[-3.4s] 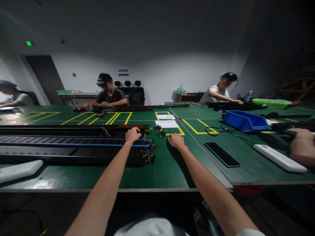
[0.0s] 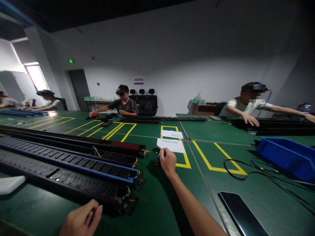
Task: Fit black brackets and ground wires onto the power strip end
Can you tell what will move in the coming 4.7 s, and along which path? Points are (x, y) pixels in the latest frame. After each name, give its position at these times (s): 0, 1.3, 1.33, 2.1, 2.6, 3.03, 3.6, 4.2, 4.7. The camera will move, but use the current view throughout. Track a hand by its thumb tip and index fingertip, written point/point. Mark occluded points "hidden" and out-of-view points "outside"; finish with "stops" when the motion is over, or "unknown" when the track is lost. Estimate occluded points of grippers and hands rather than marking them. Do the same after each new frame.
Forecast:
left hand: (102, 207)/(98, 217) (108, 212)/(95, 227) (109, 214)/(96, 228) (118, 217)/(109, 235) (120, 218)/(112, 234) (118, 219)/(114, 234) stops
right hand: (163, 148)/(161, 152) (176, 151)/(172, 154) (175, 152)/(172, 154) (171, 157)/(168, 159) (164, 160)/(167, 152) (162, 162)/(164, 153) (162, 162)/(163, 155) (162, 162)/(163, 156) (159, 161)/(163, 156)

